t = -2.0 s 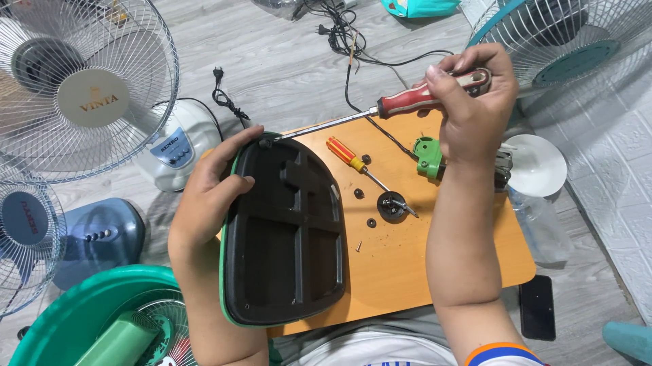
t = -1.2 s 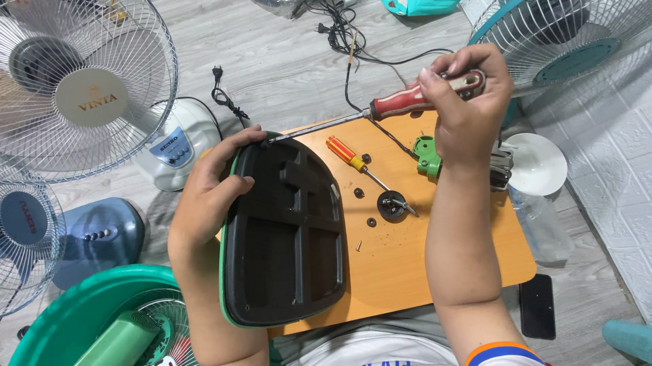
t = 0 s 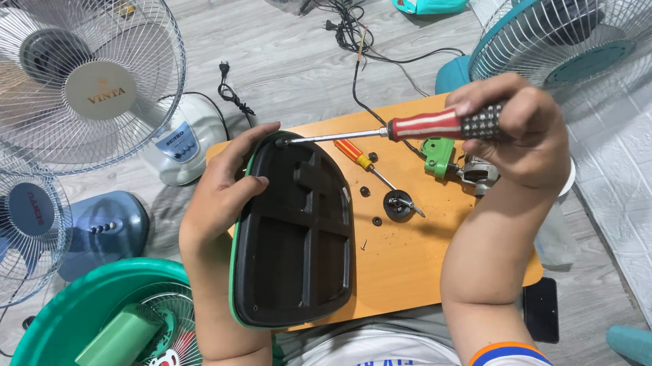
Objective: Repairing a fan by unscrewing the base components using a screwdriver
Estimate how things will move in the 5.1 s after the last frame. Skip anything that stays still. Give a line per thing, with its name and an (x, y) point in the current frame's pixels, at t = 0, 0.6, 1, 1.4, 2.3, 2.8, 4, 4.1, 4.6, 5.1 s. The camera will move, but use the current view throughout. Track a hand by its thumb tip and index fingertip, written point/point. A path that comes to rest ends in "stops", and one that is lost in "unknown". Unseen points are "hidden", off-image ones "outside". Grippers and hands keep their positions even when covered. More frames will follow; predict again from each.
right hand: (470, 155)/(519, 140) (466, 132)/(474, 102) (483, 153)/(478, 149) (478, 85)/(463, 82) (489, 84)/(468, 77) (450, 131)/(451, 105) (453, 91)/(466, 100) (452, 116)/(466, 97) (442, 153)/(483, 117) (459, 151)/(486, 153)

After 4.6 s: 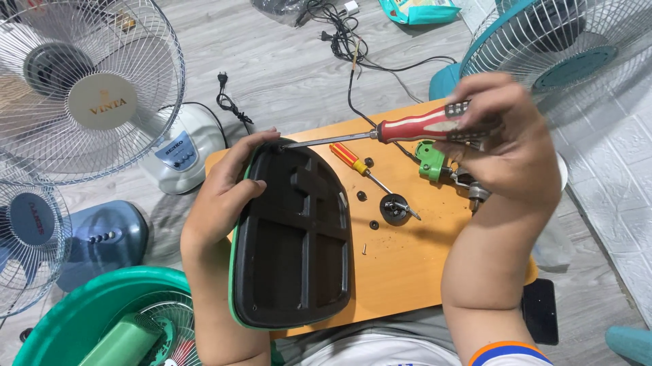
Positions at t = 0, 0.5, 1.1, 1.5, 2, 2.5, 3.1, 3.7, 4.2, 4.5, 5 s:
stars-and-stripes handled screwdriver: (390, 131) (393, 136) (394, 120) (397, 123) (395, 127) (395, 121) (397, 126) (398, 116) (399, 126) (398, 121) (398, 115)
left hand: (254, 192)/(278, 142) (252, 194)/(274, 135) (254, 193)/(273, 135) (255, 194)/(265, 125) (257, 192)/(271, 128) (255, 191)/(269, 129) (255, 190)/(269, 128) (257, 192)/(273, 131) stops
right hand: (437, 155)/(474, 119) (452, 152)/(478, 154) (469, 77)/(452, 73) (463, 123)/(466, 109) (500, 128)/(473, 87) (465, 108)/(464, 87) (465, 137)/(476, 106) (473, 79)/(464, 87) (470, 131)/(482, 102) (456, 136)/(502, 100) (468, 77)/(476, 78)

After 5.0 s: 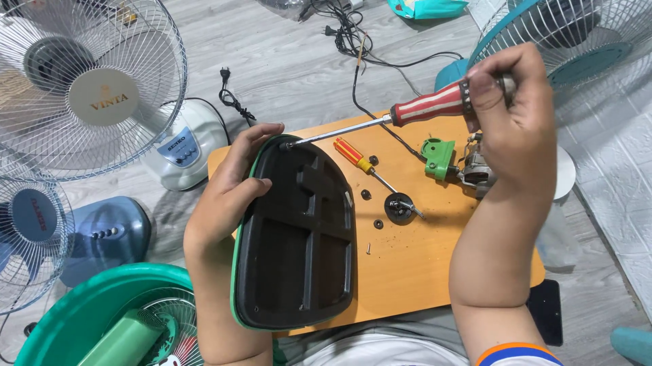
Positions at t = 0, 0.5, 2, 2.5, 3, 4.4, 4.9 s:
stars-and-stripes handled screwdriver: (402, 114) (401, 123) (413, 125) (410, 132) (408, 136) (409, 124) (409, 123)
right hand: (475, 75)/(483, 76) (467, 124)/(482, 112) (566, 84)/(528, 101) (548, 92)/(507, 136) (537, 98)/(510, 70) (466, 131)/(485, 106) (465, 134)/(485, 132)

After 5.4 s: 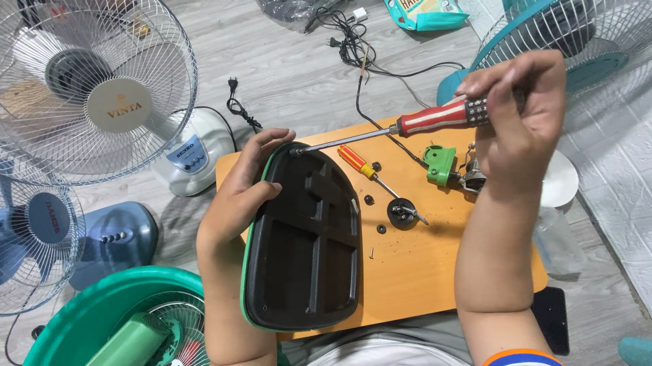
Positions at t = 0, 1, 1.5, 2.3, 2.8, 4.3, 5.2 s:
stars-and-stripes handled screwdriver: (410, 124) (413, 125) (416, 136) (413, 138) (420, 139) (417, 146) (411, 109)
right hand: (499, 83)/(513, 78) (542, 74)/(482, 100) (453, 134)/(460, 118) (509, 120)/(525, 97) (440, 153)/(445, 131) (430, 160)/(416, 133) (394, 92)/(391, 92)

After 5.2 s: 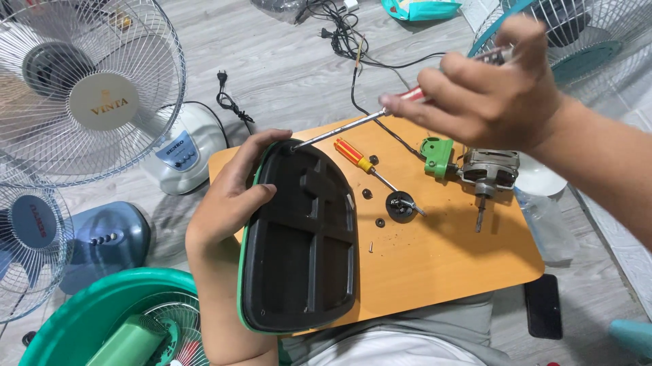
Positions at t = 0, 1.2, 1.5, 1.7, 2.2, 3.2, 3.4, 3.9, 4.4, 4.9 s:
stars-and-stripes handled screwdriver: (405, 101) (400, 97) (403, 94) (406, 87) (411, 99) (408, 112) (408, 119) (406, 113) (407, 113) (408, 120)
left hand: (263, 197)/(286, 138) (265, 196)/(293, 142) (268, 199)/(298, 149) (269, 198)/(301, 149) (266, 194)/(294, 143) (259, 198)/(287, 139) stops
right hand: (388, 83)/(384, 83) (394, 70)/(394, 66) (404, 66)/(400, 65) (394, 73)/(433, 41) (522, 12)/outside (475, 95)/(482, 76) (475, 122)/(495, 104) (497, 93)/(496, 52) (469, 81)/(496, 57) (468, 128)/(507, 62)

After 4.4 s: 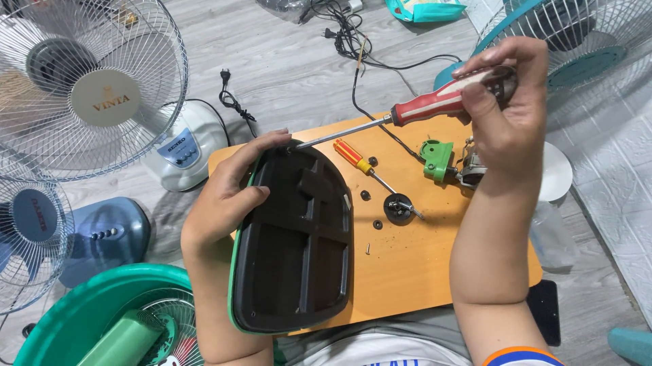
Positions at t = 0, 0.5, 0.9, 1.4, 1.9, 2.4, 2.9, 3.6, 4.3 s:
stars-and-stripes handled screwdriver: (404, 113) (406, 120) (404, 115) (405, 125) (413, 132) (406, 115) (407, 112) (409, 128) (406, 113)
right hand: (466, 81)/(493, 58) (465, 129)/(504, 64) (474, 83)/(474, 75) (478, 139)/(523, 133) (601, 133)/(531, 133) (513, 72)/(489, 63) (467, 99)/(479, 73) (471, 145)/(519, 153) (460, 115)/(489, 86)

